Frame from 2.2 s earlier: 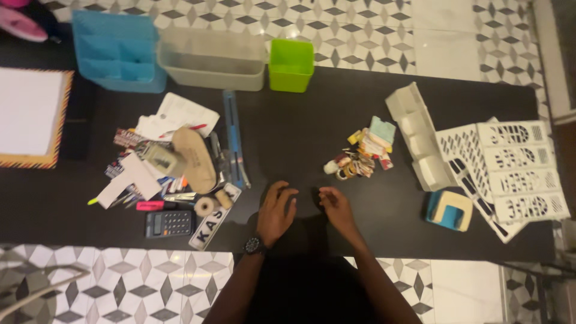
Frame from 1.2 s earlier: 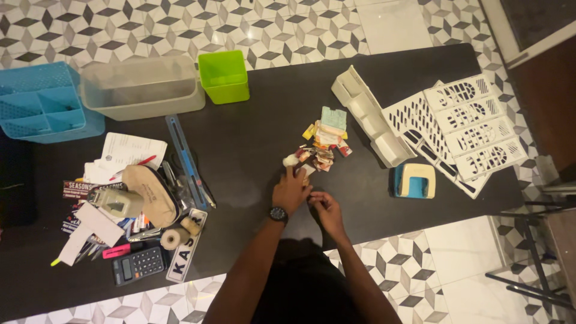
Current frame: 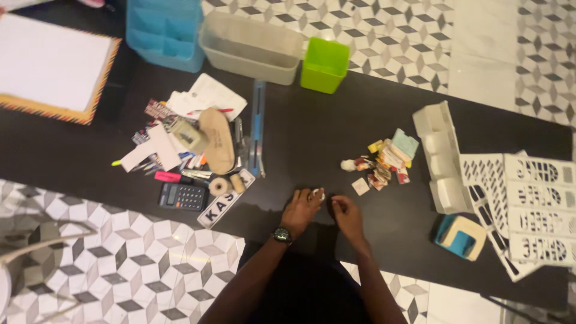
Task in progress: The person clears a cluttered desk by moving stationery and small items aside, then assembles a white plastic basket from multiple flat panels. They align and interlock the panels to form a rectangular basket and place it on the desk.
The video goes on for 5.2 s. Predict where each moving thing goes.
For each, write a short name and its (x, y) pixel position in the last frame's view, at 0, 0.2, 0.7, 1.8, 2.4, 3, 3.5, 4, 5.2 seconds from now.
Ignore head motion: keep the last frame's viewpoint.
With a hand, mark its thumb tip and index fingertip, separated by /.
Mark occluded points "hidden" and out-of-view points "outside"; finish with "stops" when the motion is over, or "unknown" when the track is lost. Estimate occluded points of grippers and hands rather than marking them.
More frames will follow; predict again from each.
stack of small gold tape rolls: (316, 194) (293, 196) (259, 203) (202, 231) (197, 232) (183, 247) (203, 243) (225, 218) (215, 210)
left hand: (318, 208)/(321, 189) (299, 207)/(294, 187) (255, 206)/(252, 194) (182, 248)/(193, 223) (172, 255)/(173, 222) (171, 262)/(162, 222) (184, 258)/(186, 231) (192, 259)/(181, 238) (184, 257)/(187, 250)
right hand: (334, 203)/(334, 199) (307, 203)/(307, 195) (258, 217)/(259, 195) (193, 252)/(205, 222) (205, 242)/(212, 221) (163, 265)/(170, 239) (190, 255)/(202, 236) (219, 222)/(226, 212) (251, 243)/(250, 238)

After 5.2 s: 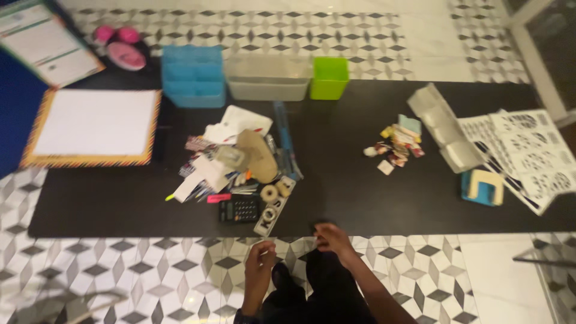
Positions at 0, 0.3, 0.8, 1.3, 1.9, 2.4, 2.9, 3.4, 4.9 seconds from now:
pile of small colorful packets and paper notes: (399, 142) (399, 142) (399, 142) (399, 142) (399, 142) (411, 142) (406, 138) (409, 142) (329, 147)
left hand: (272, 251)/(271, 246) (300, 229)/(300, 225) (368, 208)/(369, 208) (438, 183)/(439, 185) (471, 174)/(468, 163) (453, 161)/(453, 140) (461, 132)/(451, 112) (455, 135)/(451, 116) (372, 155)/(368, 134)
right hand: (322, 229)/(317, 227) (381, 238)/(374, 235) (463, 224)/(451, 221) (546, 212)/(534, 210) (517, 174)/(527, 166) (529, 181)/(540, 174) (505, 170)/(515, 156) (477, 164)/(479, 149) (443, 162)/(443, 150)

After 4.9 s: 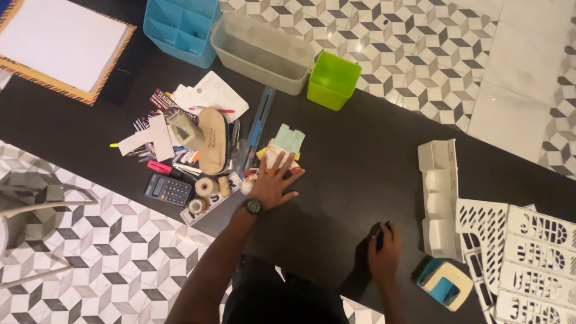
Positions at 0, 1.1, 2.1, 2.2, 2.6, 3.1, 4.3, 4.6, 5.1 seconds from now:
pile of small colorful packets and paper notes: (280, 157) (261, 130) (256, 120) stops
blue and cream hole punch: (445, 284) (445, 284) (445, 284) (445, 284) (445, 284) (457, 271) stops
left hand: (297, 195)/(303, 170) (275, 194)/(294, 155) (278, 178)/(286, 159) (288, 192)/(293, 176) (331, 233)/(338, 223) (371, 244)/(373, 240) (452, 294)/(483, 263) (435, 294)/(479, 260) (438, 294)/(480, 261)
right hand: (374, 236)/(383, 223) (278, 202)/(286, 189) (276, 210)/(282, 199) (281, 209)/(286, 199) (363, 235)/(364, 230) (458, 277)/(491, 292) (449, 288)/(475, 275) (449, 289)/(463, 283) (455, 289)/(467, 284)

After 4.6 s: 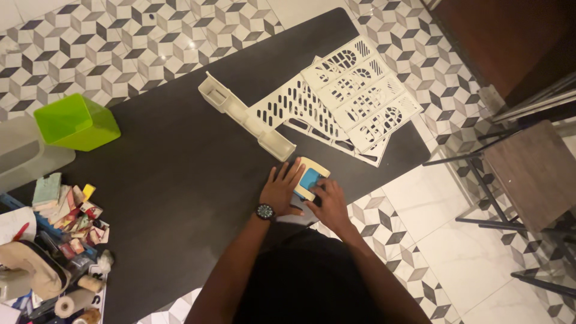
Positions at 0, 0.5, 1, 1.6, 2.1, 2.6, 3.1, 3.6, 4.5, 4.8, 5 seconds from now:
blue and cream hole punch: (311, 178) (312, 177) (309, 178) (259, 200) outside outside outside stops
left hand: (302, 216)/(302, 164) (302, 215)/(303, 164) (288, 208)/(279, 184) (165, 264)/(183, 248) outside outside outside outside outside outside outside
right hand: (306, 204)/(310, 190) (307, 201)/(313, 189) (320, 181)/(314, 187) (224, 227)/(223, 221) (94, 321)/(103, 314) outside/(11, 316) outside outside/(69, 321) outside outside outside

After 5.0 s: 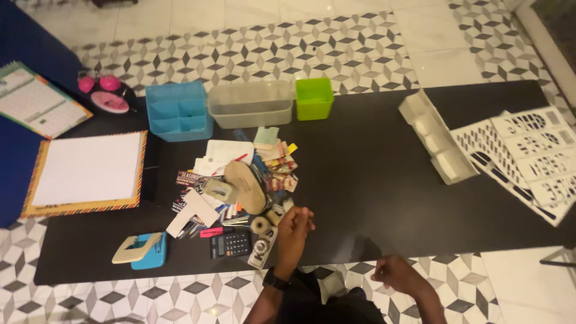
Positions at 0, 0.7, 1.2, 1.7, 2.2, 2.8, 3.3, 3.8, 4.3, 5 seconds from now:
long white plastic compartment tray: (437, 138) (437, 138) (437, 138) (437, 138) (437, 138) (437, 138) (447, 133) (411, 157) (379, 155) (334, 164)
left hand: (304, 210)/(311, 216) outside outside outside (439, 188)/(438, 189) (481, 219)/(476, 226) (408, 174)/(408, 175) (427, 176)/(419, 170) (406, 183)/(396, 171) (361, 195)/(354, 186)
right hand: (375, 278)/(381, 279) (487, 323)/(476, 312) outside/(493, 323) (516, 293)/(503, 285) (501, 210)/(494, 207) (495, 169)/(507, 160) (487, 163)/(483, 162) (439, 195)/(432, 188) (426, 205)/(419, 198) (420, 213)/(412, 211)

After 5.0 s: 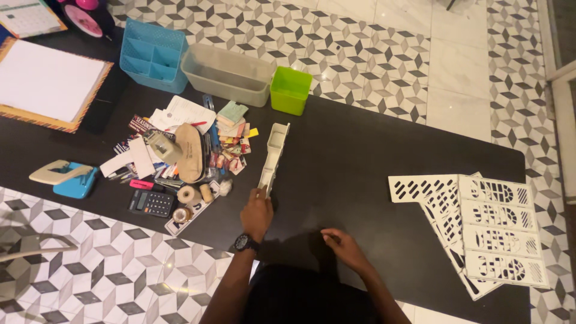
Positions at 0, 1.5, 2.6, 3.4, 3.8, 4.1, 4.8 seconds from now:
long white plastic compartment tray: (273, 160) (248, 164) stops
white plastic panel with arched cutouts: (501, 231) (501, 231) (521, 208) outside outside outside outside
white L-shaped panel with diagonal slots: (426, 189) (426, 189) (426, 189) (426, 189) (426, 189) (432, 165) (431, 171)
white L-shaped panel with diagonal slots: hidden hidden hidden (523, 214) (518, 212) (517, 209) (515, 205)
left hand: (267, 199)/(265, 188) (428, 228)/(428, 219) (472, 246)/(470, 240) (493, 233)/(490, 221) (494, 240)/(504, 206) (492, 225)/(506, 192) (494, 221)/(504, 196)
right hand: (325, 239)/(322, 234) (457, 258)/(451, 254) (490, 249)/(517, 229) outside outside outside outside

